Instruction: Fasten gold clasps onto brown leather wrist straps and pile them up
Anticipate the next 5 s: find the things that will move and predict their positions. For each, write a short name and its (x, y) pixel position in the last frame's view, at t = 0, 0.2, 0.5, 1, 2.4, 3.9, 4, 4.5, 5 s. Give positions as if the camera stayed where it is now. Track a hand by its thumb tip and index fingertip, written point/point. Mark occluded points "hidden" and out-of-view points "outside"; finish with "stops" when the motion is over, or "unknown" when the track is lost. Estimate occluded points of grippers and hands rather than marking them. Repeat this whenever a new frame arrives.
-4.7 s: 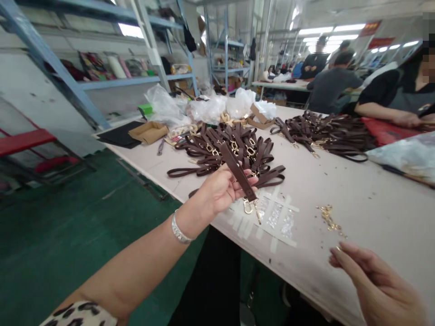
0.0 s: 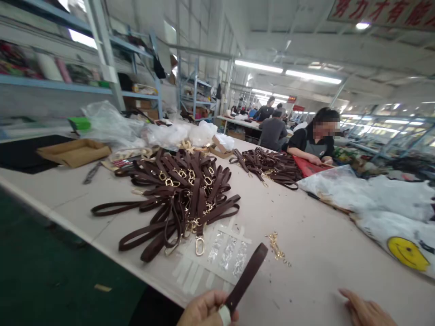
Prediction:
brown leather strap with gold clasp: hidden (245, 282) (250, 280) (256, 282) outside hidden hidden hidden hidden
brown leather strap with gold clasp: (201, 210) (201, 210) (201, 210) (201, 210) (198, 201) (204, 223) (208, 221) (227, 239) (237, 254)

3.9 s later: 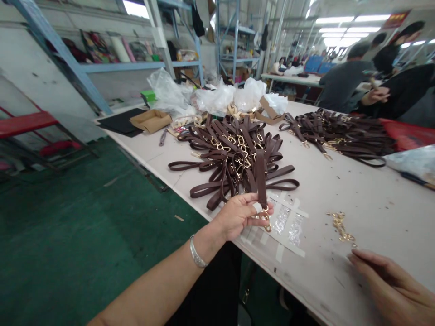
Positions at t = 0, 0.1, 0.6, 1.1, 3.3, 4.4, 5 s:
brown leather strap with gold clasp: (261, 183) (265, 181) (289, 201) (303, 218) (303, 225) (326, 239) (369, 279)
left hand: (266, 207)/(269, 201) (270, 209)/(273, 204) (284, 235)/(289, 223) (289, 252)/(309, 247) (289, 242)/(284, 228) (291, 267)/(312, 261) (329, 319)/(341, 306)
right hand: (356, 259)/(359, 254) (346, 257)/(350, 251) (308, 251)/(317, 248) (297, 251)/(304, 251) unknown

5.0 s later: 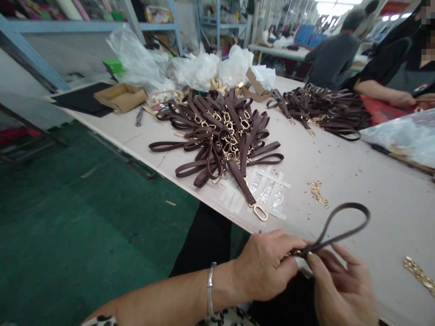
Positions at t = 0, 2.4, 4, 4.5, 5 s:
brown leather strap with gold clasp: (242, 185) (292, 182) (297, 205) hidden hidden
left hand: (301, 263)/(312, 253) (302, 201)/(289, 195) (283, 222)/(280, 209) unknown
right hand: (311, 254)/(329, 246) (330, 212)/(324, 210) (388, 241)/(386, 233) (404, 244)/(402, 245) (382, 237)/(374, 236)

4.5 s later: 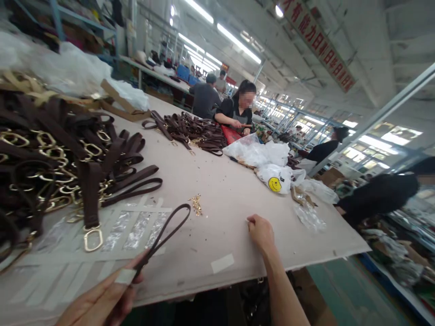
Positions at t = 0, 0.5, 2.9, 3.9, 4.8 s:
brown leather strap with gold clasp: hidden hidden hidden (156, 233) (293, 277)
right hand: (248, 220)/(248, 220) (233, 225)/(231, 226) (169, 231)/(159, 233) (146, 267)/(149, 265) (277, 292)/(287, 276)

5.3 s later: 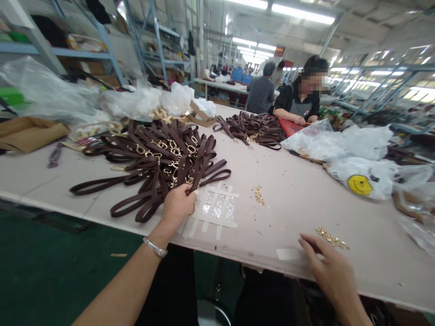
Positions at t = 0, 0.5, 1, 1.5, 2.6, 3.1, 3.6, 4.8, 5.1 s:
brown leather strap with gold clasp: (198, 174) (202, 195) (219, 203) (227, 213) (239, 209) (235, 206) (231, 204) (245, 212) hidden
left hand: (194, 193)/(196, 191) (198, 213)/(198, 207) (221, 230)/(225, 211) (223, 242)/(231, 230) (228, 231)/(229, 218) unknown
right hand: (304, 244)/(303, 238) (258, 208)/(253, 203) (250, 223)/(252, 222) (227, 234)/(228, 232) (311, 227)/(309, 222) unknown

